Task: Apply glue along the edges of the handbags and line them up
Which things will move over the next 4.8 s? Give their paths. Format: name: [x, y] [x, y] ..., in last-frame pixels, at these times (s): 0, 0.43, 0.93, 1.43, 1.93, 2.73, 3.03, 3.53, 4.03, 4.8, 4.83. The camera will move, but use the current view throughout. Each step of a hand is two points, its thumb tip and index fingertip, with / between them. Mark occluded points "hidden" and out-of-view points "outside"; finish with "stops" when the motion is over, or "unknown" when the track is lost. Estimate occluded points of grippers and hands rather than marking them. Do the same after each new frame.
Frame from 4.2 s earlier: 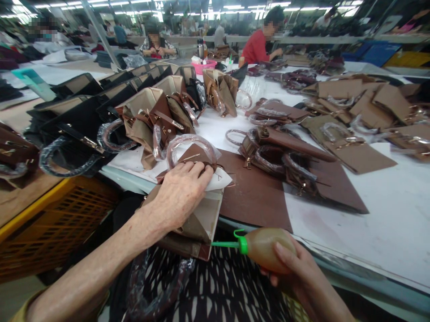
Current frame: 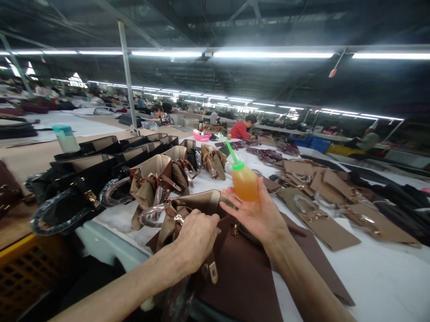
glue squeeze bottle with green nozzle: [245, 183] [259, 203] [261, 205] [286, 215] [279, 213] [281, 212] [282, 213] [282, 215] [285, 214] [275, 215] [275, 215]
brown handbag with tan sides and wrapped handles: [198, 241] [208, 254] [200, 255] [218, 251] [227, 263] [231, 262] [234, 259] [233, 262] [220, 262] [225, 263] [224, 263]
left hand: [219, 233]/[214, 234] [208, 258]/[199, 264] [229, 267]/[218, 277] [237, 268]/[227, 270] [192, 236]/[197, 220] [199, 253]/[205, 247] [209, 273]/[222, 255] [217, 273]/[236, 251] [163, 237]/[171, 226] [212, 250]/[202, 230] [212, 250]/[203, 230]
right hand: [261, 177]/[240, 181] [277, 191]/[253, 196] [274, 196]/[250, 198] [293, 203]/[272, 201] [295, 202]/[269, 205] [295, 203]/[271, 203] [295, 204]/[271, 206] [294, 205]/[272, 208] [299, 205]/[275, 205] [291, 205]/[265, 206] [291, 205]/[265, 205]

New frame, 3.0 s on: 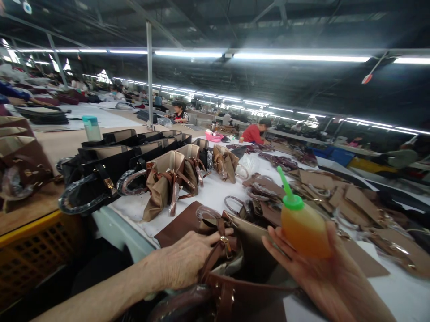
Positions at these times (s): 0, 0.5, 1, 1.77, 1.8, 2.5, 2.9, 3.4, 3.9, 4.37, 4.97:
glue squeeze bottle with green nozzle: [304, 228] [305, 230] [308, 229] [297, 229] [296, 229] [295, 231] [307, 228] [316, 263] [310, 275] [293, 264] [292, 274]
brown handbag with tan sides and wrapped handles: [245, 268] [245, 271] [230, 268] [233, 270] [233, 270] [239, 263] [240, 258] [207, 255] [178, 277] [171, 282] [169, 282]
left hand: [219, 278]/[233, 261] [228, 280]/[249, 260] [174, 232]/[182, 222] [221, 254]/[212, 231] [221, 253]/[212, 232] [220, 222]/[219, 226] [222, 211]/[225, 212] [238, 200]/[234, 203] [221, 233]/[218, 232] [217, 239]/[210, 239] [217, 241]/[207, 240]
right hand: [322, 220]/[291, 218] [321, 221]/[293, 220] [327, 222]/[296, 217] [319, 220]/[285, 217] [318, 220]/[285, 216] [313, 218]/[282, 218] [328, 219]/[294, 221] [332, 251]/[298, 254] [309, 283]/[315, 253] [291, 276]/[303, 246] [294, 293]/[297, 253]

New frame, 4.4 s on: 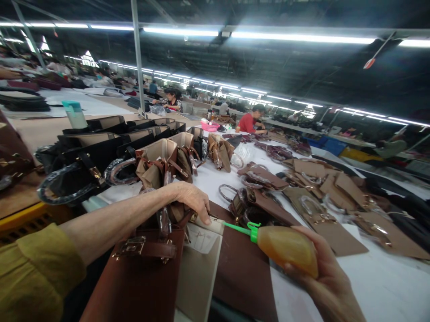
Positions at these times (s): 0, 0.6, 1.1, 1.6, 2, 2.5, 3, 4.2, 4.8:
glue squeeze bottle with green nozzle: [284, 248] [282, 256] [282, 252] [284, 251] [283, 248] [287, 251] [281, 257] [266, 293] [268, 300]
brown handbag with tan sides and wrapped handles: [161, 268] [158, 269] [165, 265] [173, 260] [173, 259] [173, 263] stops
left hand: [209, 225]/[202, 226] [208, 228]/[199, 227] [209, 223]/[205, 221] stops
right hand: [280, 259]/[294, 230] [283, 274]/[288, 236] [282, 264]/[289, 233] [286, 264]/[292, 234] [283, 260]/[290, 232] [286, 260]/[292, 232] [282, 268]/[287, 236] [270, 314]/[269, 271] [278, 314]/[271, 271]

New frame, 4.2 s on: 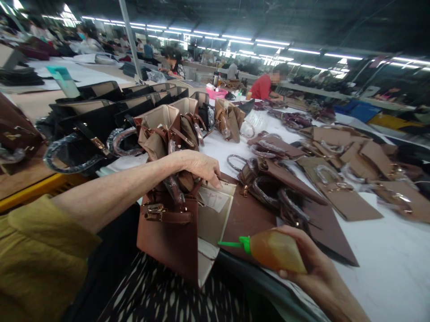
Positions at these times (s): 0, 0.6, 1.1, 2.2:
glue squeeze bottle with green nozzle: [274, 251] [277, 257] [289, 229] [255, 202]
brown handbag with tan sides and wrapped handles: [183, 226] [182, 226] [192, 185] [179, 204]
left hand: [219, 189]/[216, 185] [220, 188]/[214, 187] [230, 166]/[222, 166] [214, 181]/[209, 181]
right hand: [277, 267]/[279, 233] [287, 270]/[280, 234] [299, 230]/[292, 214] [255, 208]/[261, 192]

